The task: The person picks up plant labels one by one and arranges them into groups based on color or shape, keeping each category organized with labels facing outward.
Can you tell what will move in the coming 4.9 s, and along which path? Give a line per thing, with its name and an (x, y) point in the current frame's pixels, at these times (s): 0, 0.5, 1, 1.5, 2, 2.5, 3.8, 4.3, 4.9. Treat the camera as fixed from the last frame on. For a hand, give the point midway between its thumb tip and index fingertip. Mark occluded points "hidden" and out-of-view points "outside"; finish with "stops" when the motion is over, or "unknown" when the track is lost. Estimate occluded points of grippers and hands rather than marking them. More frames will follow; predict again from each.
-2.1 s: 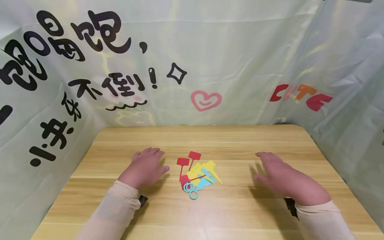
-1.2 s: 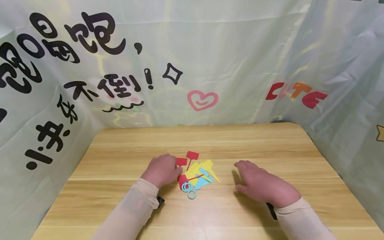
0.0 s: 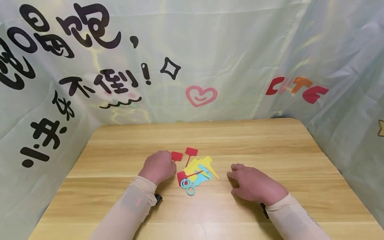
red T-shaped plant label: (177, 157) (159, 155) (147, 154) stops
left hand: (173, 169) (155, 166) (143, 165) (140, 165) (140, 166) (140, 166) (146, 158) stops
right hand: (234, 185) (235, 186) (234, 186) (235, 187) (234, 187) (234, 186) (203, 176) stops

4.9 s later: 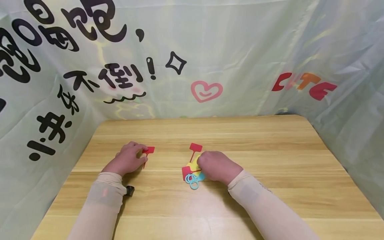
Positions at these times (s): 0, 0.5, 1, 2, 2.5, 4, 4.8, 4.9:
red T-shaped plant label: (187, 172) (191, 167) (190, 163) (169, 151) (159, 151) (155, 149) stops
right hand: (210, 170) (214, 169) (215, 167) (182, 170) (169, 166) (161, 162) stops

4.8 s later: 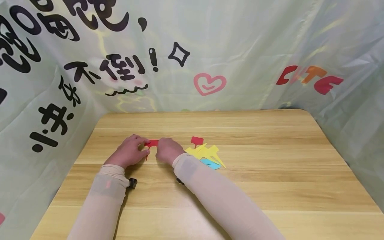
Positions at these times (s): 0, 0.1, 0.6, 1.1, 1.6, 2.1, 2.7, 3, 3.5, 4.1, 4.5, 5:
red T-shaped plant label: (197, 141) (197, 141) (195, 140) (194, 140) (195, 138) (198, 135) (208, 128) (203, 127) (188, 134) (177, 142) (175, 143) (173, 143)
right hand: (163, 158) (163, 156) (192, 139) (201, 144) (199, 144) (203, 140) (214, 130) (208, 130) (193, 137) (181, 144) (178, 145) (176, 144)

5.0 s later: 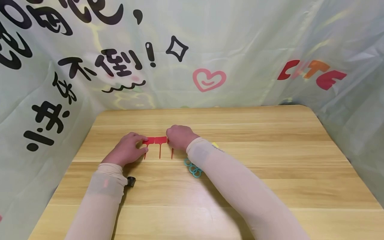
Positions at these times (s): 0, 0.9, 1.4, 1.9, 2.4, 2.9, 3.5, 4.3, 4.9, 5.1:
yellow T-shaped plant label: (191, 152) (191, 152) (191, 152) (191, 151) (192, 148) (207, 141) (231, 142) (233, 139) stops
left hand: (150, 145) (150, 145) (150, 145) (150, 144) (149, 143) (159, 144) (177, 153) stops
right hand: (174, 142) (182, 142) (197, 143) (202, 146) (207, 147) (224, 143) (246, 147) (245, 150) stops

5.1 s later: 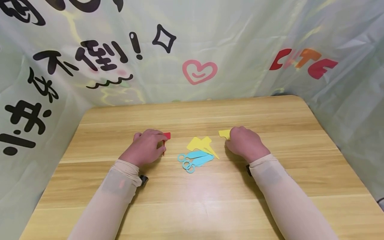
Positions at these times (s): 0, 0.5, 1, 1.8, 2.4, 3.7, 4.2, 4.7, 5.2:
yellow T-shaped plant label: (205, 142) (205, 142) (205, 142) (205, 142) (225, 131) (241, 132) stops
right hand: (238, 145) (225, 148) (217, 156) (220, 155) (247, 149) (257, 151) (255, 149) (237, 152) (224, 157)

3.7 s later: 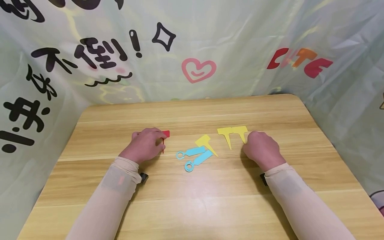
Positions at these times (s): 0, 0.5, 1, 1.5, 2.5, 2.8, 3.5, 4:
yellow T-shaped plant label: (203, 141) (203, 141) (203, 141) (199, 140) (198, 139) (199, 138) (206, 134) (224, 128)
right hand: (255, 149) (253, 147) (235, 150) (223, 154) (222, 155) (222, 154) (228, 151) (243, 145)

